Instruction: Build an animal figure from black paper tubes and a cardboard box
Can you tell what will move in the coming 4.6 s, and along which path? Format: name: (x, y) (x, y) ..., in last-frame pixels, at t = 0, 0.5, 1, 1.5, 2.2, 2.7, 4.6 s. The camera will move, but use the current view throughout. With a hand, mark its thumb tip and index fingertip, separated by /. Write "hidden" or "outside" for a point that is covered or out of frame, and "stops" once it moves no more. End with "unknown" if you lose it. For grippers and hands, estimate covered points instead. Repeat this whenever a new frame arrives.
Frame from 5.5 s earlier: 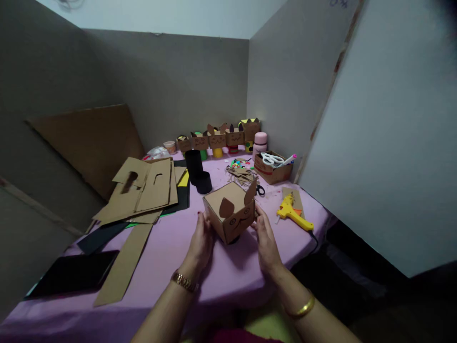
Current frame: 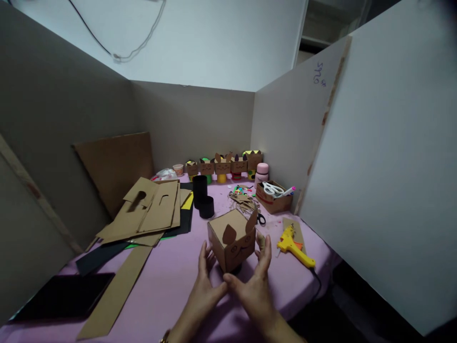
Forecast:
cardboard box with animal face and ears: (232, 240) (233, 239) (232, 238) (233, 242) (233, 239) (233, 240) (251, 210)
left hand: (230, 274)/(204, 242) (232, 277)/(207, 243) (232, 278)/(206, 243) (231, 277)/(207, 245) (230, 269)/(206, 239) (230, 269)/(205, 241) (208, 243)/(194, 231)
right hand: (228, 269)/(268, 237) (221, 262)/(262, 236) (223, 262)/(263, 235) (226, 270)/(268, 239) (251, 271)/(262, 242) (222, 263)/(264, 235) (267, 210)/(259, 201)

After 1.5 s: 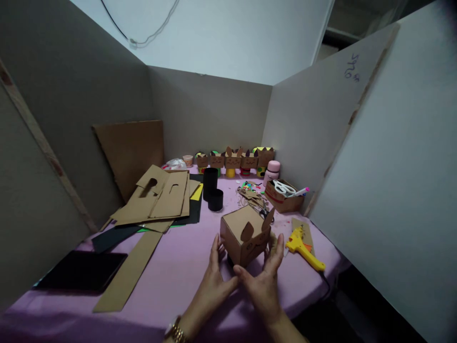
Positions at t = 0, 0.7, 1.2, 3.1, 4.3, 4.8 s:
cardboard box with animal face and ears: (245, 235) (243, 233) (245, 234) (263, 206) (260, 207) (259, 208)
left hand: (241, 270)/(217, 235) (239, 262)/(216, 230) (240, 261)/(215, 232) (216, 234)/(203, 221) (213, 207)/(213, 196) (213, 207)/(214, 197)
right hand: (237, 262)/(281, 237) (260, 266)/(271, 239) (234, 255)/(278, 232) (281, 207)/(272, 198) stops

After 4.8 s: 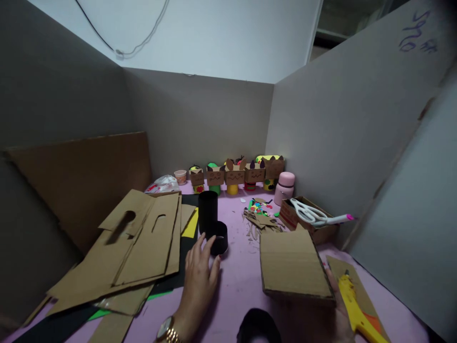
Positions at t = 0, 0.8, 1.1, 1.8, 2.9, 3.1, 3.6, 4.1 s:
cardboard box with animal face and ears: (294, 267) (290, 264) (287, 270) (320, 340) hidden hidden hidden hidden
short black paper tube: (258, 330) (258, 330) (258, 330) outside outside outside stops
left hand: (215, 255)/(215, 238) (215, 253)/(218, 249) (221, 263)/(218, 244) outside/(250, 306) outside/(259, 310) outside/(258, 310) outside/(254, 311) outside/(253, 311)
right hand: (332, 268)/(307, 243) (325, 265)/(302, 257) (322, 283)/(304, 267) outside/(340, 316) unknown

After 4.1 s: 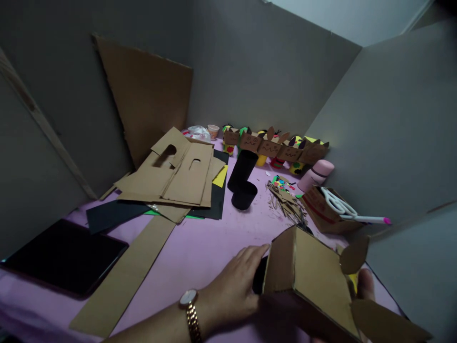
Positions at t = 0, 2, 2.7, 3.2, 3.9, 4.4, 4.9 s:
cardboard box with animal face and ears: hidden (304, 276) (296, 271) (297, 271) (298, 271) (307, 276) (305, 271)
short black paper tube: (260, 277) (258, 278) (258, 278) (258, 278) (258, 278) (258, 278) (261, 290)
short black paper tube: (244, 195) (244, 195) (245, 201) (221, 247) (222, 252) stops
left hand: (278, 303)/(279, 248) (237, 241)/(244, 217) (248, 200)/(245, 201) (222, 264)/(227, 228) (224, 270)/(210, 220) (253, 324)/(247, 270) (287, 296)/(287, 249)

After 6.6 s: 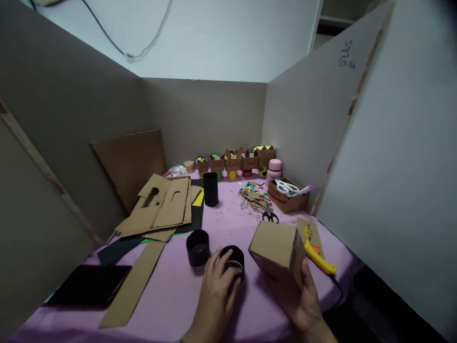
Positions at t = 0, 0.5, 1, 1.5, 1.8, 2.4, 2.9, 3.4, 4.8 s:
cardboard box with animal face and ears: (278, 253) (279, 254) (278, 257) (277, 258) (275, 256) (262, 252) (247, 260) (259, 278) (269, 308)
short black paper tube: (232, 264) (217, 256) (219, 252) (227, 210) stops
short black paper tube: (198, 248) (192, 242) (194, 240) (201, 227) (204, 221) (210, 209) stops
left hand: (234, 280)/(242, 275) (214, 262)/(222, 260) (208, 264)/(215, 265) (226, 216)/(225, 216) (223, 216)/(228, 205) (262, 295)/(235, 250) (263, 292)/(212, 267) (273, 321)/(264, 279) outside/(249, 286)
right hand: (305, 257)/(285, 250) (306, 258)/(289, 252) (305, 261)/(288, 254) (303, 261)/(280, 254) (300, 259)/(283, 251) (286, 263)/(260, 256) (276, 270)/(239, 261) unknown

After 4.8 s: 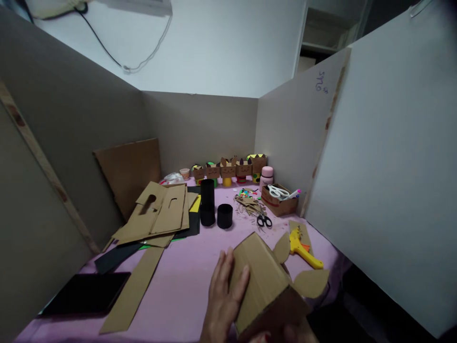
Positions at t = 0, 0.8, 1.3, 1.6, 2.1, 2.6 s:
cardboard box with animal face and ears: (266, 288) (238, 271) (236, 272) (237, 271) (241, 270) (238, 274)
yellow hot glue gun: (302, 250) (302, 250) (297, 246) (297, 244) (302, 239) (333, 268)

